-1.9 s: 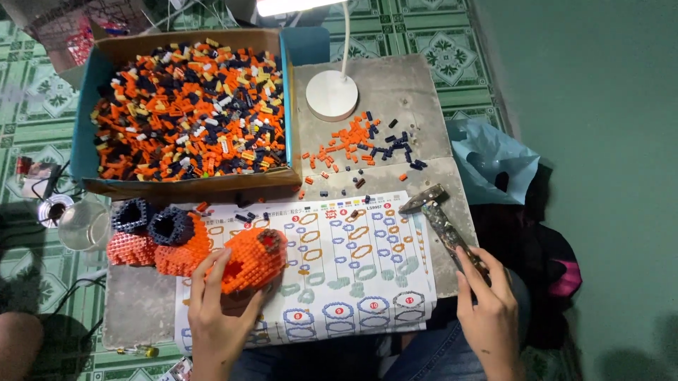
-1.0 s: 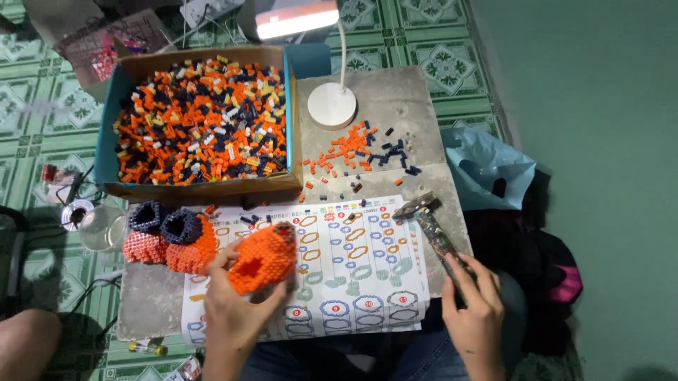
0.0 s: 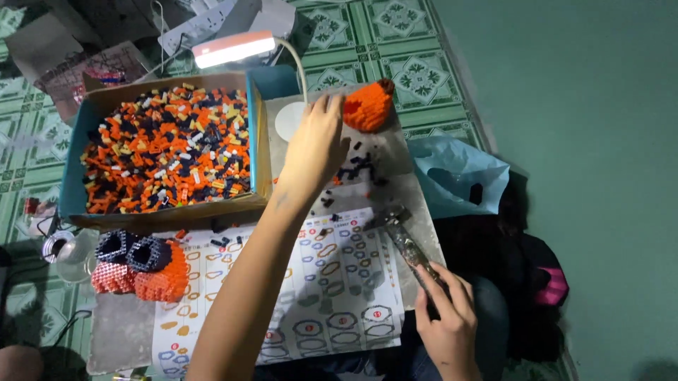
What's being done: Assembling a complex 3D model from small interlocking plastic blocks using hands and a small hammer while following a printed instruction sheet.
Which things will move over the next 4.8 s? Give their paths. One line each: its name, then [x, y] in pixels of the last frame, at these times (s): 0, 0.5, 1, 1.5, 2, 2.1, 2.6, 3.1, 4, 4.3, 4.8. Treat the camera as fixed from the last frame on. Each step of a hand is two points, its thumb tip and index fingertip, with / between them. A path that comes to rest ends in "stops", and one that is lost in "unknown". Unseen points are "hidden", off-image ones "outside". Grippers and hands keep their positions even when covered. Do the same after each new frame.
orange block model with navy rim: [113, 265] [113, 265] [114, 277] [101, 275] [203, 292] [237, 290] [245, 286] stops
orange block model with navy rim: [158, 270] [158, 270] [158, 270] [137, 283] [292, 308] stops
left hand: [343, 140]/[342, 97] [130, 355]/[126, 340] [126, 306]/[85, 267] [118, 295]/[86, 266] [208, 326]/[198, 271] [236, 320]/[232, 269] [245, 318]/[226, 266] [242, 318]/[227, 269] stops
right hand: [421, 296]/[419, 268] [425, 305]/[424, 279] [197, 346]/[200, 288] [134, 319]/[143, 276] [290, 348]/[305, 305] [292, 345]/[308, 304] [296, 350]/[308, 313] [294, 372]/[299, 332] [296, 371]/[289, 340] stops

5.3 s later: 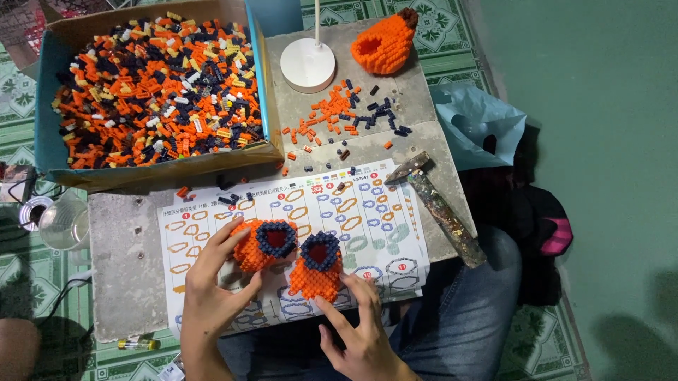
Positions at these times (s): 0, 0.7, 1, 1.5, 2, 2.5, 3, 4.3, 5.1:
orange block model with navy rim: [316, 267] [317, 273] [318, 277] [352, 312] stops
left hand: [260, 278]/[249, 231] [254, 277]/[238, 242] [290, 294]/[288, 276] [345, 323]/[335, 310] [357, 323]/[338, 309] stops
right hand: [323, 329]/[317, 299] [311, 313]/[333, 286] [316, 315]/[336, 286] [352, 353]/[371, 320] [354, 355]/[375, 323] [356, 357]/[374, 322] [352, 356]/[374, 321] [350, 351]/[370, 321] [352, 359]/[376, 325]

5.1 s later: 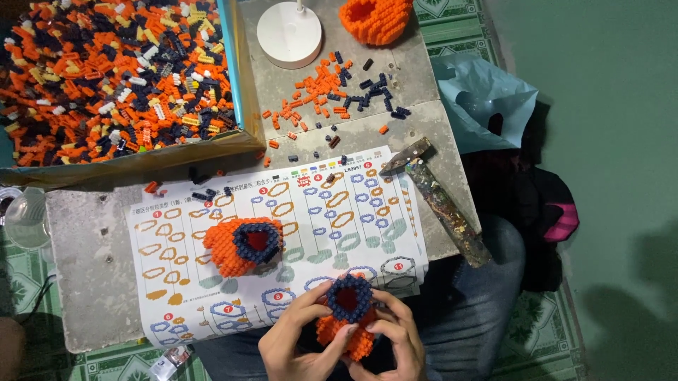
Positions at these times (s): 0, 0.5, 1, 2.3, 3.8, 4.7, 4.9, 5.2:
orange block model with navy rim: [347, 315] [350, 318] [338, 315] [345, 317] [411, 322] [425, 304] [426, 303] [428, 309]
left hand: [351, 330]/[330, 314] [345, 336]/[328, 312] [353, 320]/[320, 281] [346, 334]/[324, 288] [404, 372]/[379, 322] [419, 354]/[399, 325] [407, 351]/[392, 321] [390, 346]/[381, 321]
right hand: [345, 361]/[369, 327] [349, 362]/[373, 327] [340, 360]/[360, 330] [347, 358]/[366, 328] [437, 304]/[405, 276] [434, 337]/[413, 271] [429, 339]/[424, 265] [415, 349]/[443, 260]

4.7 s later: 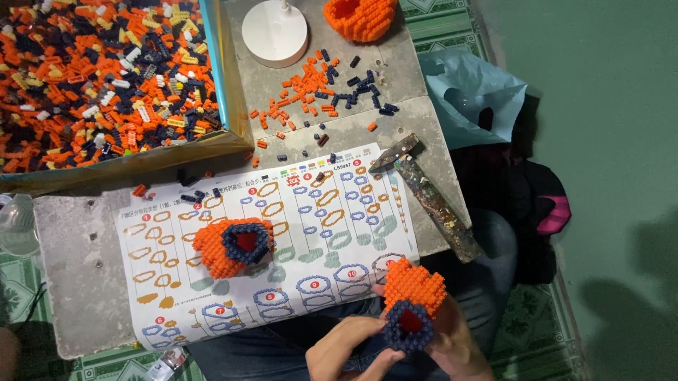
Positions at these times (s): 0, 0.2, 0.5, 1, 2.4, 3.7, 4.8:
orange block model with navy rim: [233, 247] [233, 247] [233, 247] [233, 247] [231, 248] [292, 272] [299, 272]
orange block model with navy rim: [412, 305] [413, 304] [415, 310] [412, 323] [347, 340] [349, 333] [352, 333]
left hand: [406, 356]/[385, 326] [393, 353]/[378, 322] [377, 348]/[367, 323] [389, 377]/[365, 315] [261, 274]/[213, 221] [311, 290]/[289, 248] [321, 289]/[291, 253]
right hand: [420, 338]/[401, 272] [415, 340]/[411, 265] [401, 351]/[431, 260] [387, 351]/[448, 286] [365, 363]/[363, 337] [358, 371]/[367, 331] [359, 371]/[370, 334]

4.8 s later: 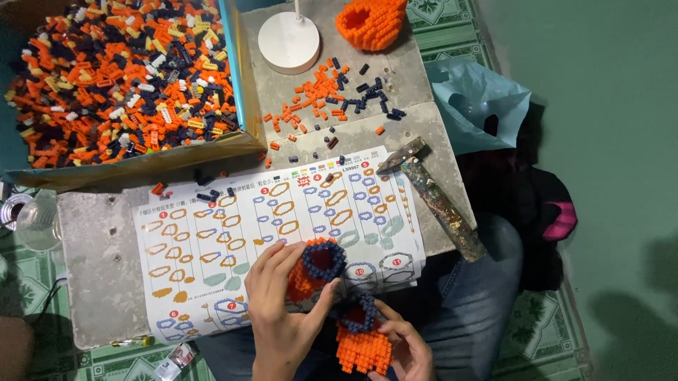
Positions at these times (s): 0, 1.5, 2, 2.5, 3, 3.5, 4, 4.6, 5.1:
orange block model with navy rim: [312, 269] [314, 265] [314, 265] [313, 264] [313, 264] [313, 264] [313, 264] [295, 264] [239, 255]
orange block model with navy rim: [361, 333] [385, 312] [385, 312] [386, 312] [385, 312] [384, 312] [385, 313] [394, 318] [394, 320]
left hand: [334, 287]/[305, 250] [330, 287]/[304, 245] [327, 287]/[303, 246] [327, 285]/[303, 246] [329, 285]/[302, 245] [329, 284]/[302, 245] [328, 288]/[304, 245] [297, 296]/[268, 250] [238, 292]/[206, 245]
right hand: [368, 371]/[379, 334] [382, 351]/[400, 313] [386, 350]/[402, 311] [385, 347]/[401, 310] [384, 349]/[400, 311] [385, 351]/[401, 311] [383, 348]/[399, 309] [391, 355]/[407, 316] [390, 354]/[408, 320]

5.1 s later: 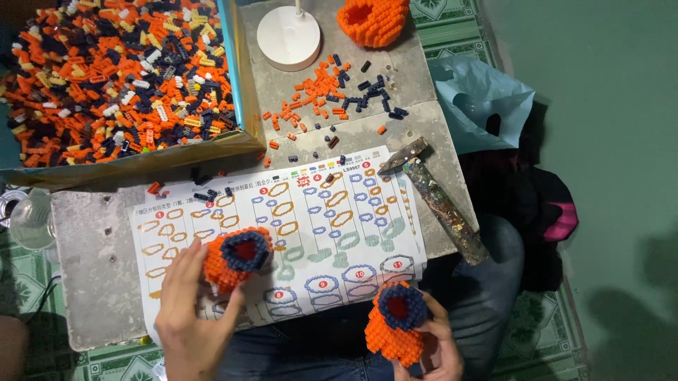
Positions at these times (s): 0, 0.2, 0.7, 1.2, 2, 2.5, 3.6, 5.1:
orange block model with navy rim: [237, 257] [234, 258] [208, 261] [184, 267] [181, 267] [178, 266] [222, 267] [209, 260]
orange block model with navy rim: [395, 322] [396, 322] [408, 318] [418, 306] [422, 290] [423, 286] [406, 282] [372, 263]
left hand: [237, 295]/[203, 247] [236, 295]/[202, 245] [209, 299]/[173, 251] [189, 303]/[149, 256] [187, 305]/[146, 259] [185, 295]/[145, 259] [232, 301]/[189, 259] [389, 286]/[361, 237]
right hand: [392, 355]/[410, 321] [391, 353]/[410, 320] [401, 345]/[421, 318] [408, 333]/[435, 305] [413, 320]/[438, 288] [412, 316]/[437, 284] [394, 314]/[423, 281] [434, 287]/[435, 279]

